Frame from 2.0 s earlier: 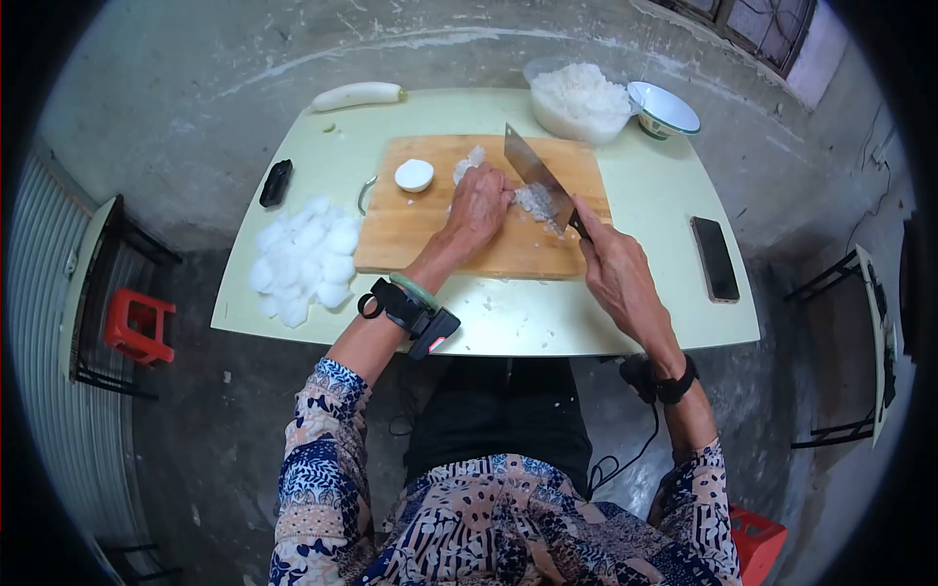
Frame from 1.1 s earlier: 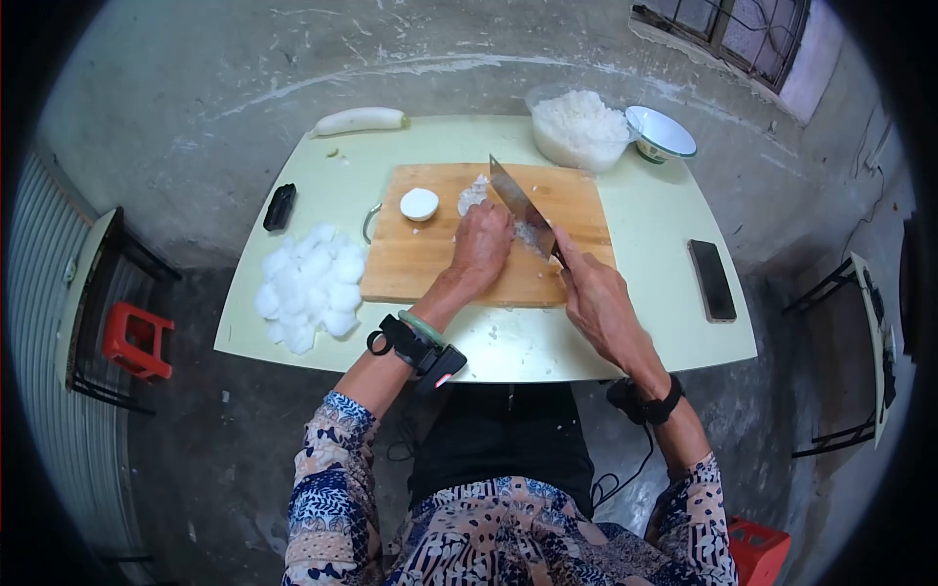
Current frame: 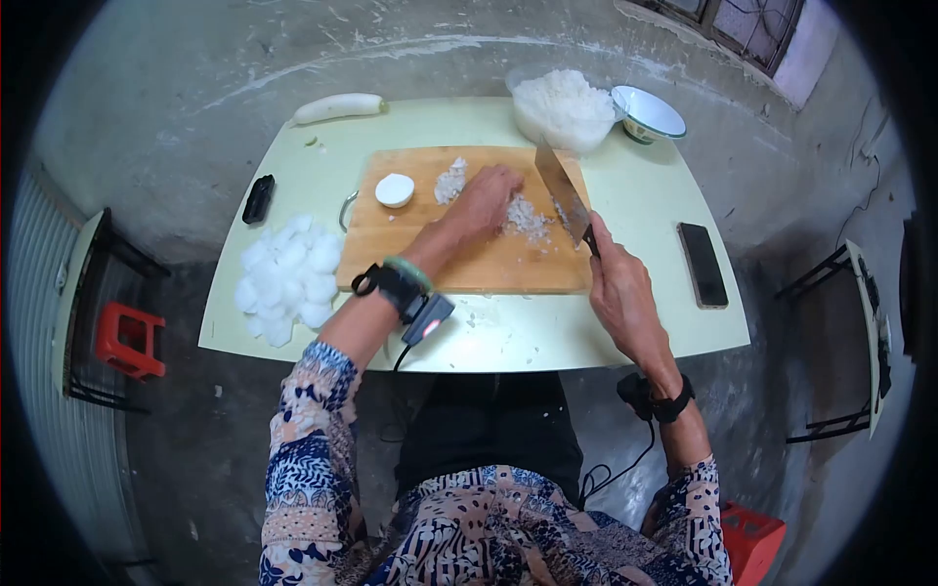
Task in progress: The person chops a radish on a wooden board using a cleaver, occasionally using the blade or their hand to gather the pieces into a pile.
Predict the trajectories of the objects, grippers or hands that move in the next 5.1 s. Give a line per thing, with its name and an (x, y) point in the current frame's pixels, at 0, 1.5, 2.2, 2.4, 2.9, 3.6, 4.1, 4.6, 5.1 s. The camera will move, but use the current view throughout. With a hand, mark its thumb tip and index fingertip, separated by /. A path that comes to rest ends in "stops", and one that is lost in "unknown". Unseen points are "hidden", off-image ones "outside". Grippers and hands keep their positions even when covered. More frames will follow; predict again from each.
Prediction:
cleaver with black handle: (564, 195) (518, 176) (518, 175) (528, 184) (529, 183) (523, 186) (522, 182) (510, 183) (536, 182)
left hand: (501, 196)/(522, 180) (481, 216)/(475, 210) (490, 213)/(484, 207) (506, 222)/(489, 211) (507, 215)/(488, 194) (508, 225)/(490, 207) (495, 224)/(486, 215) (495, 219)/(488, 211) (508, 221)/(503, 214)
right hand: (599, 264)/(597, 216) (566, 251)/(560, 201) (570, 251)/(557, 204) (579, 250)/(567, 203) (578, 251)/(567, 207) (573, 248)/(559, 206) (571, 251)/(560, 205) (564, 248)/(552, 203) (584, 243)/(577, 200)

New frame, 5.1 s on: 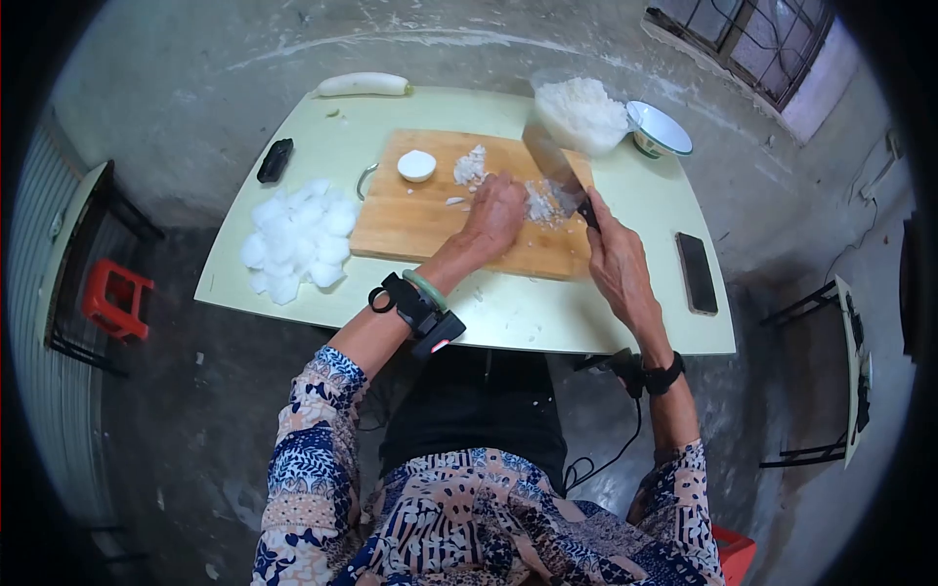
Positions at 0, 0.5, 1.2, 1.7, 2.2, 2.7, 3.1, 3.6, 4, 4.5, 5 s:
cleaver with black handle: (557, 171) (548, 168) (533, 175) (532, 176) (553, 172) (596, 194) (561, 195) (537, 178) (534, 171) (552, 169) (549, 181)
left hand: (522, 208)/(518, 201) (508, 204)/(501, 197) (505, 203)/(501, 197) (499, 208)/(493, 204) (523, 215)/(517, 212) (504, 305)/(501, 291) (506, 279)/(501, 274) (519, 206)/(511, 200) (508, 205)/(504, 202) (506, 210)/(501, 203) (516, 208)/(514, 204)
right hand: (594, 231)/(592, 193) (589, 237)/(587, 193) (574, 245)/(569, 197) (575, 248)/(569, 202) (593, 237)/(591, 197) (629, 261)/(629, 219) (597, 262)/(597, 216) (581, 240)/(574, 198) (575, 244)/(569, 201) (586, 238)/(584, 196) (587, 242)/(583, 201)

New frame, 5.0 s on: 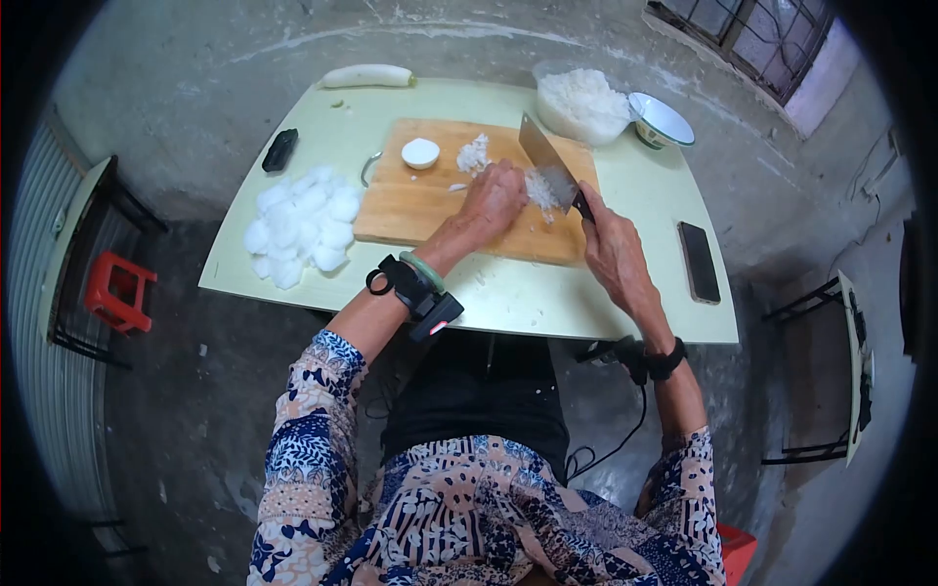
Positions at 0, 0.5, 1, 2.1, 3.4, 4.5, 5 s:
cleaver with black handle: (551, 166) (539, 167) (536, 162) (554, 155) (573, 165) (539, 164) (554, 166)
left hand: (518, 194)/(516, 191) (522, 190)/(515, 189) (522, 190)/(517, 187) (538, 200)/(526, 180) (511, 223)/(514, 201) (511, 211)/(510, 197) (528, 214)/(509, 188)
right hand: (589, 226)/(585, 186) (578, 230)/(573, 187) (577, 226)/(574, 182) (592, 220)/(590, 176) (610, 236)/(610, 189) (582, 227)/(578, 182) (591, 230)/(591, 183)

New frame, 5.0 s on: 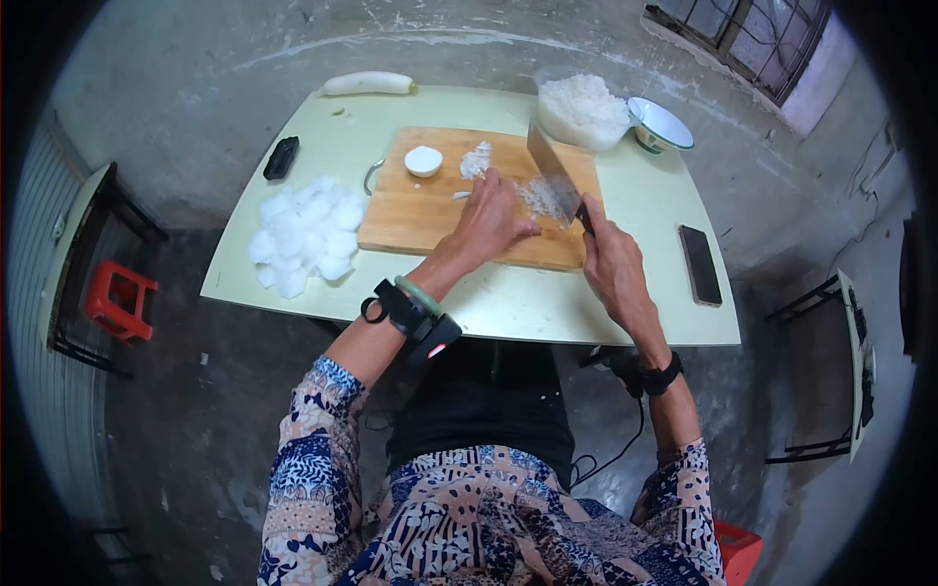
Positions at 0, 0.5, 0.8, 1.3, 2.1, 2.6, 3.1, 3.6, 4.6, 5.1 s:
cleaver with black handle: (555, 176) (550, 177) (542, 176) (535, 175) (554, 172) (567, 171) (560, 172) (549, 163) (534, 173) (547, 169)
left hand: (531, 223)/(511, 197) (523, 203)/(518, 189) (522, 207)/(515, 200) (519, 200)/(515, 190) (518, 201)/(514, 192) (513, 198)/(510, 188) (509, 197)/(507, 189) (510, 199)/(509, 191) (507, 199)/(503, 190) (502, 196)/(502, 184)
right hand: (593, 238)/(593, 192) (590, 237)/(590, 194) (581, 239)/(578, 199) (578, 241)/(573, 198) (589, 237)/(585, 195) (598, 231)/(596, 193) (596, 234)/(592, 194) (589, 234)/(585, 191) (574, 239)/(569, 197) (588, 237)/(585, 196)

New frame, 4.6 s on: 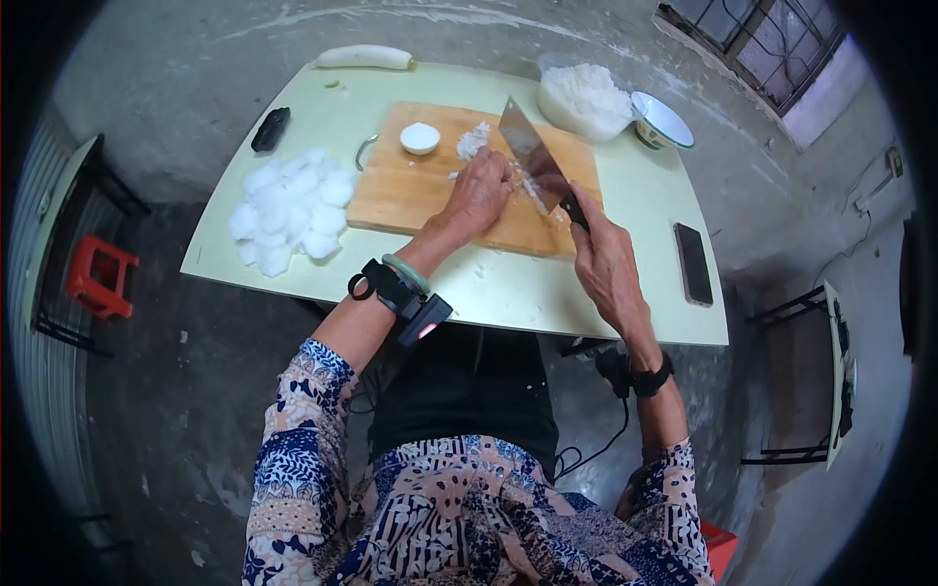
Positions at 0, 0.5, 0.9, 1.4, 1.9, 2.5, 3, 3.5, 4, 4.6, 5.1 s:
cleaver with black handle: (538, 158) (551, 155) (552, 164) (567, 164) (578, 168) (569, 163) (556, 156) (546, 161) (540, 167) (557, 169) (570, 174)
left hand: (504, 183)/(501, 173) (500, 180)/(501, 168) (517, 196)/(508, 186) (518, 203)/(508, 185) (516, 202)/(506, 186) (516, 200)/(505, 185) (513, 196)/(506, 183) (508, 187)/(503, 184) (498, 185)/(496, 183) (501, 183)/(500, 181) (525, 192)/(522, 183)
right hand: (575, 229)/(572, 186) (589, 229)/(588, 186) (589, 231)/(587, 190) (601, 228)/(600, 188) (611, 231)/(610, 193) (605, 229)/(605, 187) (597, 226)/(594, 182) (587, 233)/(585, 187) (583, 233)/(579, 191) (595, 239)/(591, 196) (602, 235)/(603, 193)

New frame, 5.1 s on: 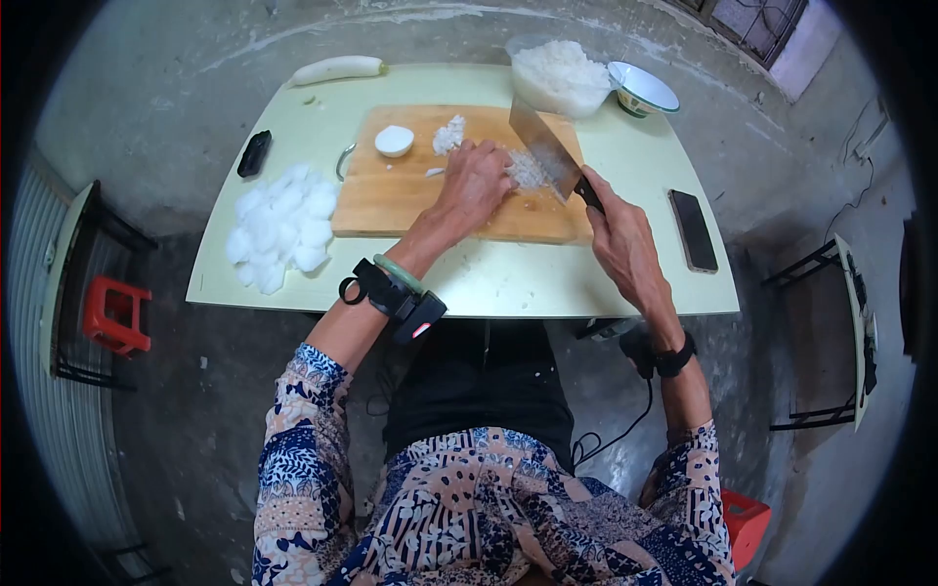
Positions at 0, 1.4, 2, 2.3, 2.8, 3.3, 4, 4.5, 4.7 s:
cleaver with black handle: (548, 151) (545, 156) (556, 154) (543, 154) (533, 158) (548, 147) (539, 151) (519, 172) (547, 147)
left hand: (507, 177)/(504, 169) (494, 181)/(493, 174) (520, 158)/(529, 152) (495, 168)/(505, 154) (477, 176)/(488, 161) (502, 176)/(514, 162) (468, 177)/(482, 159) (446, 182)/(456, 167) (453, 184)/(461, 167)
right hand: (591, 210)/(586, 166) (596, 214)/(588, 174) (599, 217)/(591, 177) (591, 216)/(584, 174) (584, 220)/(576, 176) (597, 212)/(588, 169) (588, 219)/(581, 174) (580, 230)/(567, 190) (597, 216)/(589, 174)

